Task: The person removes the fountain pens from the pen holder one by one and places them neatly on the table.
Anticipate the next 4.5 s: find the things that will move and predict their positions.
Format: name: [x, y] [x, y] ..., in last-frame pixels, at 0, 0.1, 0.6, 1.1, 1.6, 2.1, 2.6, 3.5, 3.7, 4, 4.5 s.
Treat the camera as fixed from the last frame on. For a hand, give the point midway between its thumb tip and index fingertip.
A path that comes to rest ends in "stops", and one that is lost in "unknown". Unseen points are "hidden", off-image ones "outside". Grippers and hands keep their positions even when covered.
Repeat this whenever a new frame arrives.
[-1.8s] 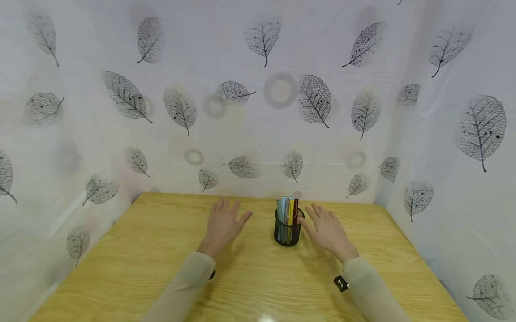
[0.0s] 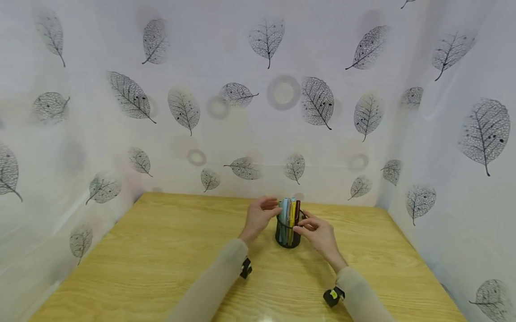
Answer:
gray-green fountain pen: [281, 222] [281, 222] [282, 222] [281, 222] [281, 219] [281, 216] [277, 205] [265, 212] [263, 214] [259, 218] [258, 224]
left hand: [280, 204] [281, 204] [283, 206] [284, 202] [281, 201] [283, 197] [274, 189] [264, 194] [262, 197] [261, 203] [260, 208]

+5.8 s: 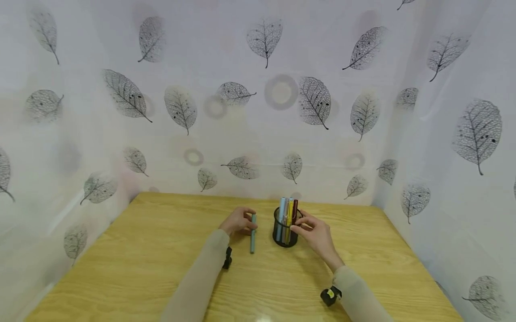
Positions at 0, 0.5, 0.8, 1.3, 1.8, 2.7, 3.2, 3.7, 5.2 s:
left hand: [257, 221] [256, 222] [255, 222] [255, 220] [254, 213] [272, 202] [281, 202] [290, 203] [287, 205]

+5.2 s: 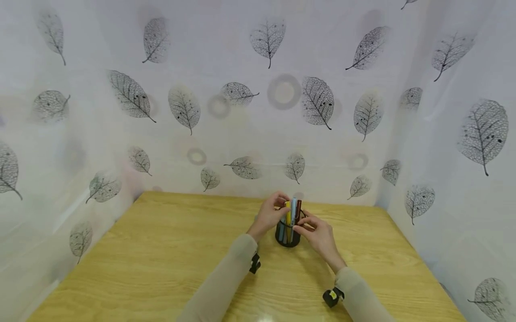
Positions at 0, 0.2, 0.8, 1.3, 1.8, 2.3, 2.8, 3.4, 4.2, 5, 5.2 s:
yellow fountain pen: [289, 222] [289, 219] [284, 215] [281, 213] [278, 207] [281, 205] [273, 202] [263, 201] [249, 227] [244, 230] [244, 230]
left hand: [289, 205] [288, 202] [282, 198] [279, 195] [274, 189] [273, 191] [266, 182] [258, 183] [251, 206] [247, 217] [248, 217]

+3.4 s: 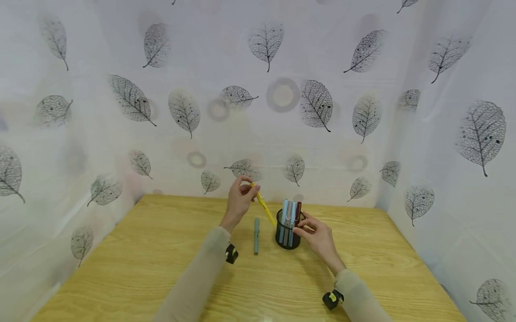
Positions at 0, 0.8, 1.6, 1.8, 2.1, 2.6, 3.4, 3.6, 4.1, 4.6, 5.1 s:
yellow fountain pen: [263, 203] [249, 228] [245, 229] [245, 228] [246, 230] [242, 233] [242, 233] [242, 234] [241, 236] [243, 229] [243, 229]
left hand: [257, 185] [251, 208] [247, 219] [248, 219] [248, 221] [248, 223] [247, 223] [247, 223] [247, 221] [246, 217] [254, 211]

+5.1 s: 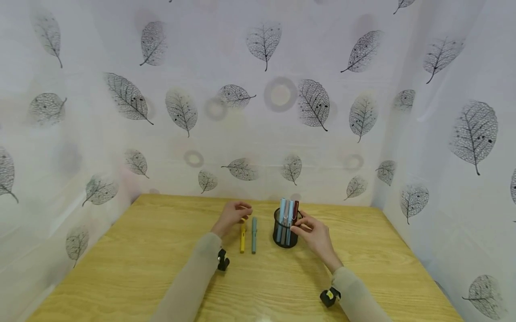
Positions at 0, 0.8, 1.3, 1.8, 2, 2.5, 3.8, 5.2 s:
light blue fountain pen: [281, 221] [281, 221] [281, 221] [281, 221] [281, 220] [282, 221] [281, 220] [271, 206]
left hand: [251, 210] [271, 206] [280, 201] [284, 200] [285, 200] [285, 203] [284, 203] [267, 188]

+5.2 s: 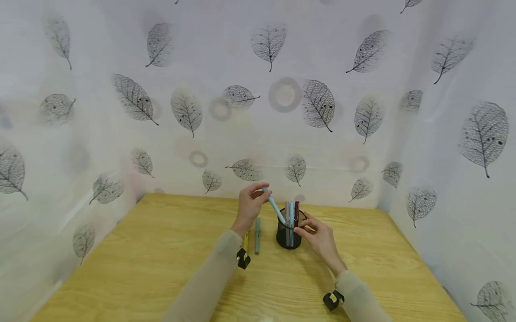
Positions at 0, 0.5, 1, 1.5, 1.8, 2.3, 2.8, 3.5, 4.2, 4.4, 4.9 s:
light blue fountain pen: [275, 207] [268, 205] [259, 211] [250, 216] [244, 217] [236, 223] [233, 225] [235, 230] stops
left hand: [270, 189] [263, 188] [255, 194] [247, 198] [243, 200] [237, 204] [234, 208] [237, 215] [239, 221] stops

